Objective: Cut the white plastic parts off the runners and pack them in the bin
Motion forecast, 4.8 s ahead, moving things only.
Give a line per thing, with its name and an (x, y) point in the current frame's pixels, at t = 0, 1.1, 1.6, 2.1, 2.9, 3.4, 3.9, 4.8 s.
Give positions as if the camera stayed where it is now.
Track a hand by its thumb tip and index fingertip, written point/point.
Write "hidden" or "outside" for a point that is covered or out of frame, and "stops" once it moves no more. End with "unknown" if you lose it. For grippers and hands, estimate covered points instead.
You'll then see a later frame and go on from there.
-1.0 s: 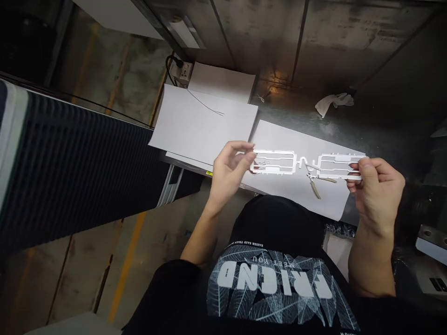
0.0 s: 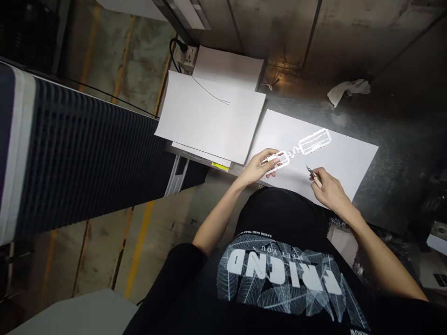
beige-handled cutters: (314, 177) (306, 176) (305, 180) (319, 175) (321, 172) (333, 169) (331, 170) (338, 165)
white plastic runner: (294, 152) (305, 165) (303, 167) (299, 180) (307, 171) (316, 167) (316, 167) (323, 156)
white slotted plastic frame: (277, 161) (286, 169) (287, 172) (271, 162) (275, 154) (274, 154) (278, 153) (271, 151)
white slotted plastic frame: (315, 141) (326, 159) (324, 164) (313, 179) (314, 174) (320, 174) (322, 173) (311, 174)
left hand: (281, 161)/(281, 156) (294, 183)/(293, 157) (292, 179)/(294, 164) (274, 168)/(272, 157) (269, 163)/(271, 151) (274, 161)/(271, 149) (274, 163)/(276, 145) (296, 177)/(295, 164)
right hand: (312, 181)/(309, 174) (300, 175)/(298, 184) (301, 177)/(297, 186) (306, 177)/(313, 176) (316, 175)/(317, 172) (324, 169)/(327, 168) (325, 172)/(328, 169) (319, 164)/(327, 163)

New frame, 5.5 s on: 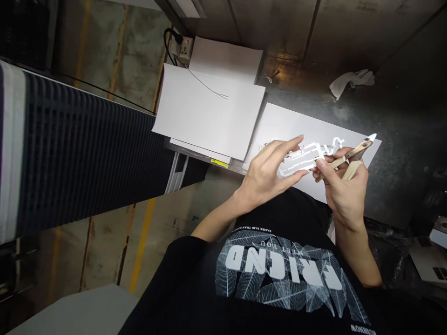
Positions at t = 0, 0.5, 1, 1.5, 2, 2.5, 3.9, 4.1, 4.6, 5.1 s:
beige-handled cutters: (355, 156) (321, 165) (318, 165) (310, 167) (322, 164) (343, 187) stops
white plastic runner: (332, 146) (316, 141) (318, 152) (304, 159) (321, 148) hidden hidden hidden hidden hidden
white plastic runner: hidden hidden hidden hidden hidden hidden outside outside outside (412, 166)
white slotted plastic frame: (300, 159) (287, 150) (293, 157) (288, 164) (278, 153) (268, 149) (264, 152) stops
white slotted plastic frame: hidden hidden hidden hidden hidden hidden outside outside outside (354, 146)
left hand: (306, 172)/(309, 137) (286, 159)/(293, 137) (289, 164)/(297, 146) (288, 170)/(290, 156) (278, 159)/(280, 147) (268, 157)/(269, 141) (276, 185)/(283, 182) (279, 183)/(284, 180) (270, 169)/(274, 173) (251, 162)/(257, 175)
right hand: (317, 160)/(333, 156) (312, 171)/(306, 171) (308, 168)/(303, 177) (300, 166)/(299, 176) (311, 166)/(310, 167) (324, 152)/(321, 151) outside outside outside (430, 182)/outside

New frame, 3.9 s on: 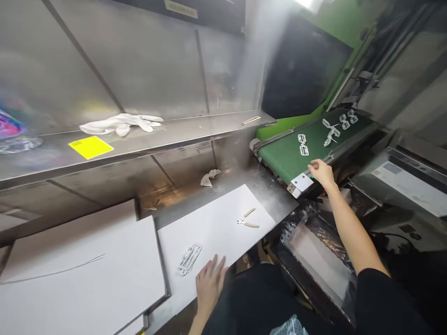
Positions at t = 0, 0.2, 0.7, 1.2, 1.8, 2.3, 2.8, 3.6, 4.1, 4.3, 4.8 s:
white plastic runner: (303, 144) (304, 142) (250, 152) (221, 187) (212, 196) (204, 197) (209, 200) (223, 201) (222, 204) (221, 206) (218, 202)
white slotted plastic frame: (302, 139) (303, 136) (236, 147) (196, 197) (187, 211) (184, 215) (189, 217) (209, 218) (203, 227) (203, 224) (203, 219)
white slotted plastic frame: (305, 151) (305, 148) (265, 155) (243, 176) (227, 183) (221, 183) (225, 187) (233, 191) (233, 192) (235, 191) (233, 187)
left hand: (222, 268)/(226, 258) (221, 263)/(224, 256) (191, 254)/(200, 255) (156, 256)/(173, 263) (191, 237)/(159, 224) (171, 234)/(171, 243) (205, 228)/(164, 221) unknown
right hand: (310, 166)/(312, 162) (302, 152)/(307, 148) (268, 157)/(270, 151) (243, 184)/(248, 170) (234, 188)/(230, 174) (236, 176)/(230, 180) (234, 178)/(235, 184) (232, 186)/(234, 191) (233, 185)/(235, 190) (236, 182)/(238, 188) (241, 174)/(242, 184)

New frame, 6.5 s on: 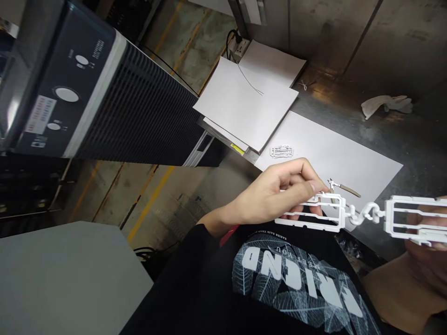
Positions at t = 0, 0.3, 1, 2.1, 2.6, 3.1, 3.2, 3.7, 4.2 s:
beige-handled cutters: (340, 188) (340, 188) (330, 193) (326, 189) (328, 191) (348, 181) (352, 175) (334, 187) (330, 187)
white plastic runner: (365, 214) (341, 197) (316, 160) (326, 174) (319, 184) (325, 170) (333, 158) (326, 163) (332, 175)
white slotted plastic frame: hidden (308, 193) (298, 164) (311, 177) (305, 175) (291, 156) stops
white slotted plastic frame: (419, 220) (398, 207) (344, 153) (352, 172) (334, 181) (329, 180) (325, 178) (305, 178) (308, 183)
left hand: (333, 186)/(319, 195) (328, 180)/(307, 185) (299, 175)/(299, 157) (309, 186)/(312, 172) (303, 182)/(305, 169) (300, 163)/(298, 158) (315, 173)/(315, 169) (319, 167)/(315, 175) (325, 176)/(315, 186)

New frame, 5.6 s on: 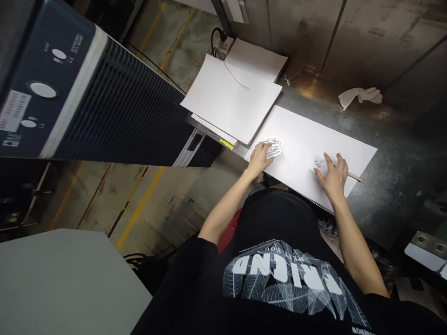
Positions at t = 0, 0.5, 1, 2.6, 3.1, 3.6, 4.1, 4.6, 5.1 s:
white plastic runner: (318, 163) (308, 188) hidden hidden hidden hidden hidden hidden hidden
stack of white plastic frames: (272, 148) (265, 148) (280, 164) (299, 280) (317, 275) (349, 307) (347, 306) (347, 306) (344, 300)
left hand: (272, 158)/(273, 145) (267, 150)/(262, 144) (275, 174)/(274, 168) (302, 303)/(305, 287) (321, 284)/(319, 280) (350, 310)/(347, 309) (348, 306)/(346, 308) (348, 307)/(346, 307) (347, 310)/(343, 304)
right hand: (317, 169)/(327, 156) (306, 185)/(302, 179) unknown

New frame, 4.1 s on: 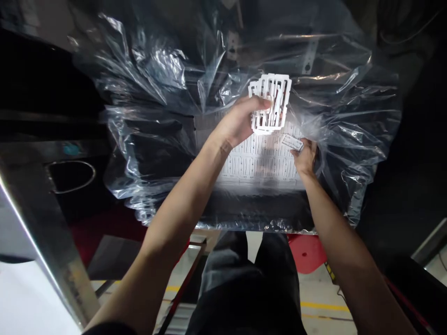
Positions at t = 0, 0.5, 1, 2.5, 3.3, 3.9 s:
stack of white plastic frames: (270, 103) (271, 101) (259, 114) (253, 178) (276, 179) (273, 181)
left hand: (266, 102)/(276, 104) (270, 100)/(277, 102) (264, 114)/(269, 115) (260, 173)/(262, 170) (282, 179)/(284, 174) (283, 183)/(280, 175)

